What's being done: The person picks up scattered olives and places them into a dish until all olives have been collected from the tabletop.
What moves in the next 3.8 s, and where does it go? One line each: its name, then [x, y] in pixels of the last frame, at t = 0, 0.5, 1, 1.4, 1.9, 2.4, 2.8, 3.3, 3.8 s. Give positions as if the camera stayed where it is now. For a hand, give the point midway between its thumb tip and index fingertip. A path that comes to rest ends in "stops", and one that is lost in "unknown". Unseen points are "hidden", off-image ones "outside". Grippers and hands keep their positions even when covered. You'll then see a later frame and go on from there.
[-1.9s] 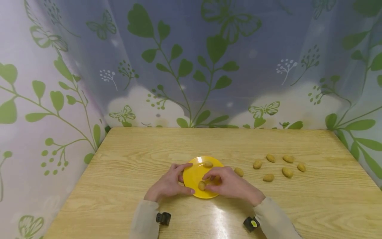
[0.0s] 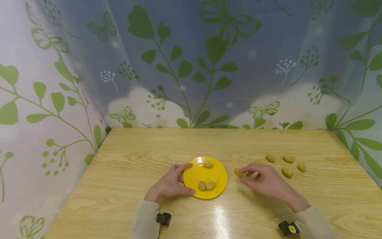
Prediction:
right hand: [238, 174] [250, 174] [260, 173] [264, 174] [267, 178] [265, 177] [265, 178] [265, 178] [262, 175]

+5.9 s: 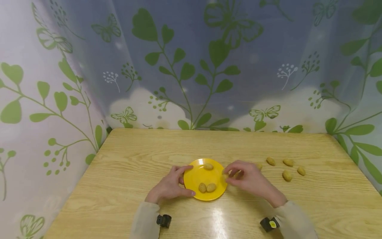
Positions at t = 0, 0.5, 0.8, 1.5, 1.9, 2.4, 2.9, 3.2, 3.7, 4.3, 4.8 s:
green olive: [225, 177] [218, 178] [213, 179] [204, 179] [200, 180] [198, 182] stops
right hand: [223, 175] [217, 175] [212, 176] [203, 178] [199, 178] [197, 180] [196, 180] [197, 179] [204, 174] [214, 171] [223, 169]

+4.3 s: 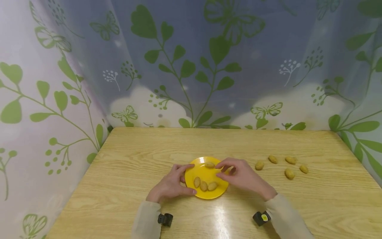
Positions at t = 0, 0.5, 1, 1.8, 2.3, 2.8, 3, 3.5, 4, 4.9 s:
right hand: [215, 170] [225, 167] [234, 166] [239, 169] [239, 169] [238, 169] [237, 170] [238, 171] [238, 172] [235, 169]

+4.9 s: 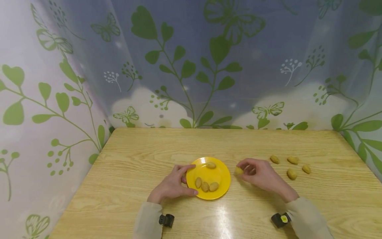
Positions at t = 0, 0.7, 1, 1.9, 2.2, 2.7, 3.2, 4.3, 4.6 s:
green olive: [239, 171] [226, 171] [221, 171] [207, 172] [203, 174] stops
right hand: [237, 170] [224, 170] [219, 170] [206, 171] [202, 172] [201, 173] [203, 173] [227, 175] [237, 174]

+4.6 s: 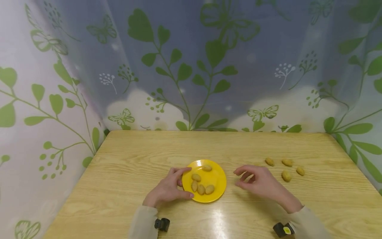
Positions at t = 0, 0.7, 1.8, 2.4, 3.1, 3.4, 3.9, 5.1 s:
green olive: [286, 176] [286, 176] [286, 176] [286, 176] [286, 176] [286, 177] [284, 177] [260, 172]
right hand: [233, 176] [245, 176] [268, 174] [279, 173] [281, 174] [280, 175] [279, 175] [256, 171]

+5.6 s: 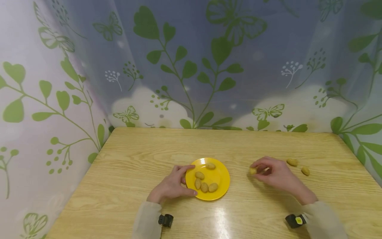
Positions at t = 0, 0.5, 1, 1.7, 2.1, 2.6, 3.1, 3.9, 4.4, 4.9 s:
green olive: [252, 171] [243, 172] [233, 172] [221, 173] [216, 173] [210, 173] [205, 172] stops
right hand: [249, 170] [240, 171] [232, 171] [219, 172] [214, 173] [208, 173] [204, 170] [206, 172] [209, 171] [219, 169]

